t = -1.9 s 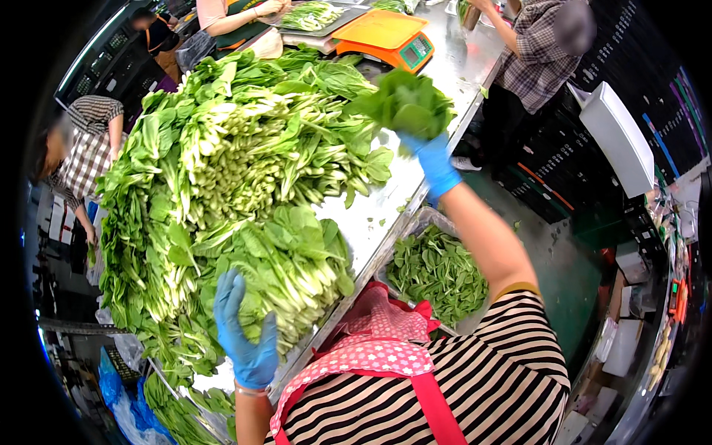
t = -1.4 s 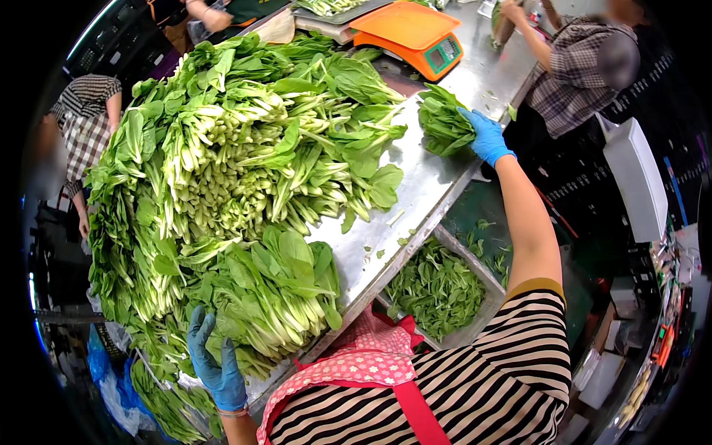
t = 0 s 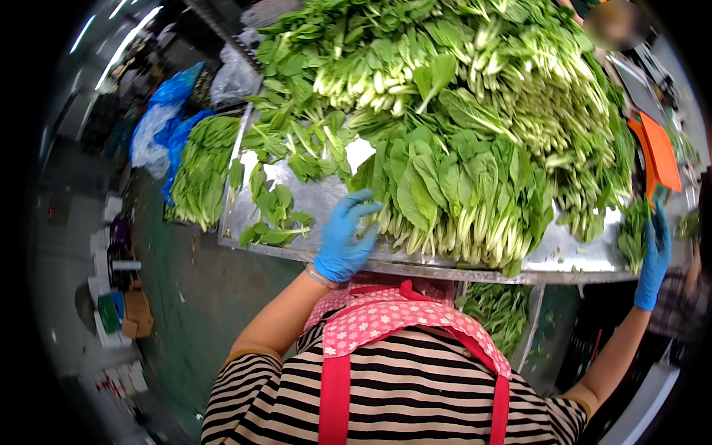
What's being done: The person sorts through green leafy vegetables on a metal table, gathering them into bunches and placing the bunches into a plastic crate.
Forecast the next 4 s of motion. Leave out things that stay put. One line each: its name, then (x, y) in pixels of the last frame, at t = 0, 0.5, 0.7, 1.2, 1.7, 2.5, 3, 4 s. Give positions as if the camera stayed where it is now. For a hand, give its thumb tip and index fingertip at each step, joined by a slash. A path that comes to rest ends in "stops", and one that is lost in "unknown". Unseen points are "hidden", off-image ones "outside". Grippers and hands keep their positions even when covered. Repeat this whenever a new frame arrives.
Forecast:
broad-leaved bunch of bok choy: hidden hidden hidden hidden (332, 181) (310, 167) (307, 172) (270, 194)
left hand: (373, 228)/(375, 206) (305, 230)/(310, 215) (354, 216)/(355, 194) (358, 214)/(351, 191) (299, 236)/(301, 213) (307, 222)/(314, 221) (301, 225)/(305, 218) (291, 232)/(306, 220)
right hand: (647, 225)/(655, 207) (417, 231)/(435, 198) (418, 208)/(455, 179) (388, 204)/(417, 171) (393, 202)/(414, 188) (309, 232)/(323, 236) (311, 231)/(318, 225) (305, 228)/(313, 203)

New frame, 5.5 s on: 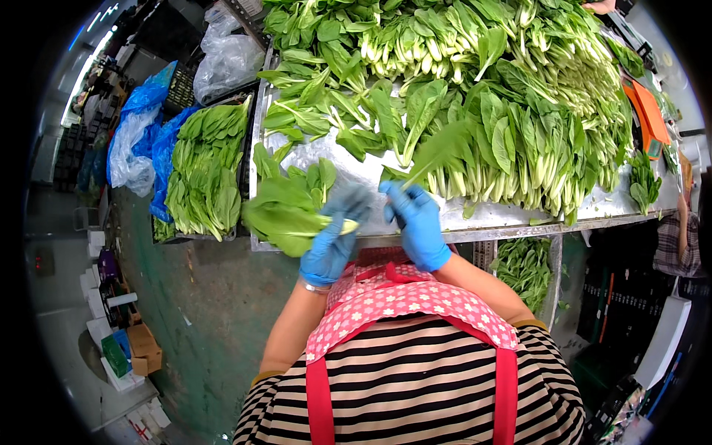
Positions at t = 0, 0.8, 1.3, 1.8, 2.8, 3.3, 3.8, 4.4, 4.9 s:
broad-leaved bunch of bok choy: (289, 216) (305, 188) (303, 191) (244, 181) (324, 177) (324, 169) (322, 166) (349, 167) (289, 183)
left hand: (337, 214)/(346, 189) (354, 187)/(367, 173) (355, 200)/(361, 183) (278, 202)/(285, 182) (368, 203)/(366, 193) (367, 197)/(375, 186) (363, 196)/(364, 174) (379, 198)/(380, 188) (335, 209)/(333, 186)
right hand: (390, 193)/(385, 192) (408, 180)/(413, 185) (374, 208)/(377, 210) (391, 204)/(409, 201) (420, 197)/(427, 196) (436, 198)/(446, 198) (444, 180)/(445, 186) (400, 216)/(408, 197) (388, 195)/(397, 186)

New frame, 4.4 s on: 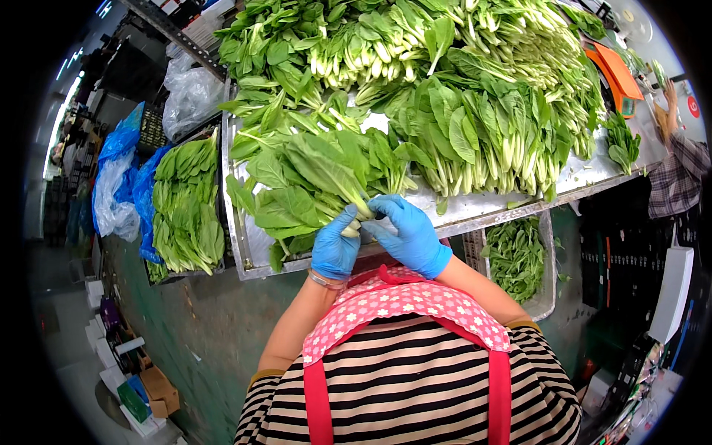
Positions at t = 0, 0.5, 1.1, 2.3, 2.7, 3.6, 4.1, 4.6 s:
broad-leaved bunch of bok choy: (311, 187) (259, 213) (270, 208) (272, 214) (264, 212) (277, 199) (287, 198) (232, 210)
left hand: (348, 210)/(349, 201) (306, 230)/(301, 208) (314, 223)/(314, 201) (331, 226)/(324, 212) (304, 219)/(307, 207) (314, 211)/(313, 207) (330, 214)/(328, 208) (262, 214)/(262, 196)
right hand: (370, 225)/(375, 205) (355, 207)/(363, 196) (401, 187)/(407, 196) (360, 209)/(361, 205) (400, 186)/(406, 177) (362, 208)/(356, 200) (347, 212)/(353, 208) (421, 183)/(416, 173)

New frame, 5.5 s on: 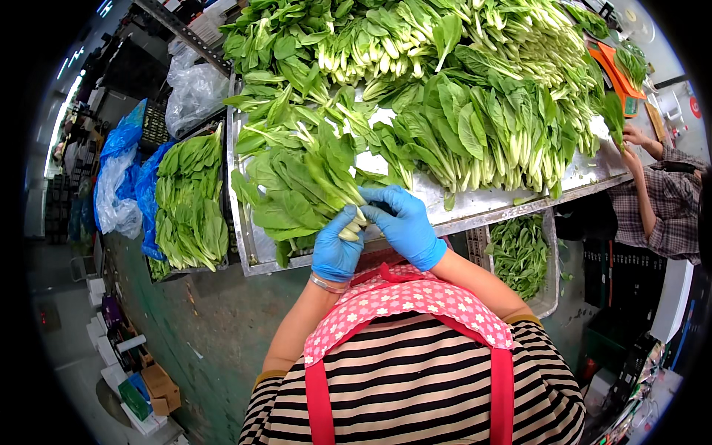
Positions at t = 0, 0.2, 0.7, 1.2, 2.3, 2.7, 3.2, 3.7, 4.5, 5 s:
broad-leaved bunch of bok choy: (307, 187) (299, 190) (261, 196) (286, 186) (304, 183) (261, 192) (284, 175) (368, 134) (341, 169) (355, 156)
left hand: (347, 211)/(348, 199) (335, 209)/(338, 196) (292, 214)/(297, 195) (317, 206)/(319, 193) (342, 211)/(345, 202) (297, 202)/(300, 189) (323, 193)/(316, 180) (403, 168)/(402, 172) (371, 194)/(371, 189) (385, 182)/(389, 178)
right hand: (366, 209)/(364, 193) (362, 207)/(363, 198) (411, 187)/(422, 187) (409, 179)/(402, 184) (363, 221)/(357, 207) (390, 196)/(387, 178) (395, 337)/(377, 310) (485, 313)/(474, 305) (394, 196)/(387, 195) (411, 201)/(417, 178)

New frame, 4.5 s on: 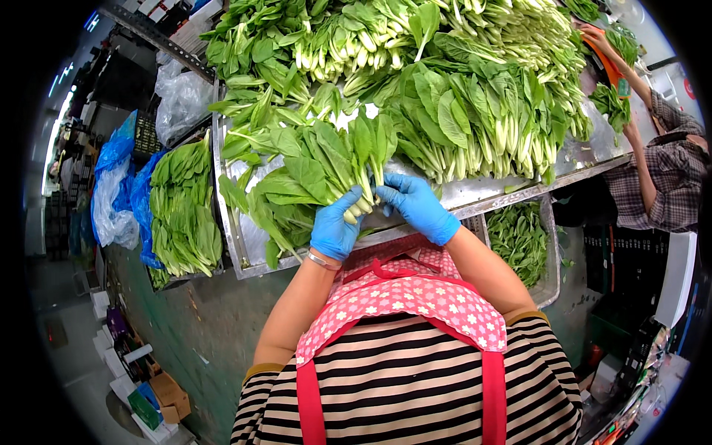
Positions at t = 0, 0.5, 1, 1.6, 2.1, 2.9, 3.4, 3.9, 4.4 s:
broad-leaved bunch of bok choy: (323, 167) (337, 153) (319, 161) (309, 163) (313, 160) (316, 150) (262, 152) (286, 154) (277, 157)
left hand: (354, 191)/(354, 185) (368, 178)/(373, 173) (354, 194)/(363, 188) (352, 190)/(358, 188) (348, 195)/(358, 182) (347, 186)/(353, 177) (287, 184)/(302, 166) (315, 188)/(334, 171) (303, 190)/(317, 171)
right hand: (376, 191)/(370, 191) (394, 195)/(399, 171) (461, 162)/(467, 161) (417, 167)/(407, 152) (367, 201)/(369, 173) (461, 170)/(466, 168) (409, 200)/(414, 191) (401, 195)/(401, 185) (400, 192)/(399, 184)

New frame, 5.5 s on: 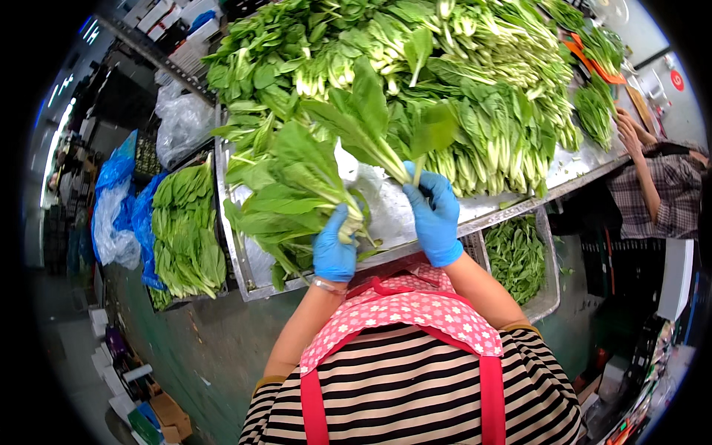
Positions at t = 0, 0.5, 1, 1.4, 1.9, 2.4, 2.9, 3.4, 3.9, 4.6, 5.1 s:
broad-leaved bunch of bok choy: (300, 187) (320, 171) (306, 175) (280, 177) (303, 169) (289, 178) (304, 175) (288, 176) (349, 197) (357, 173) (373, 142)
left hand: (339, 209)/(341, 199) (335, 212)/(358, 205) (335, 215)/(331, 199) (309, 212)/(312, 197) (333, 208)/(339, 195) (316, 214)/(326, 200) (334, 216)/(349, 198) (314, 214)/(327, 196) (363, 232)/(359, 208) (372, 223)/(363, 196) (380, 227)/(382, 196)
right hand: (406, 191)/(410, 173) (367, 239)/(348, 233) (373, 222)/(374, 200) (360, 227)/(357, 201) (430, 193)/(435, 183) (435, 175)/(435, 170) (382, 206)/(374, 194) (371, 210)/(371, 204) (375, 227)/(372, 203) (375, 213)/(376, 195) (354, 214)/(384, 142)

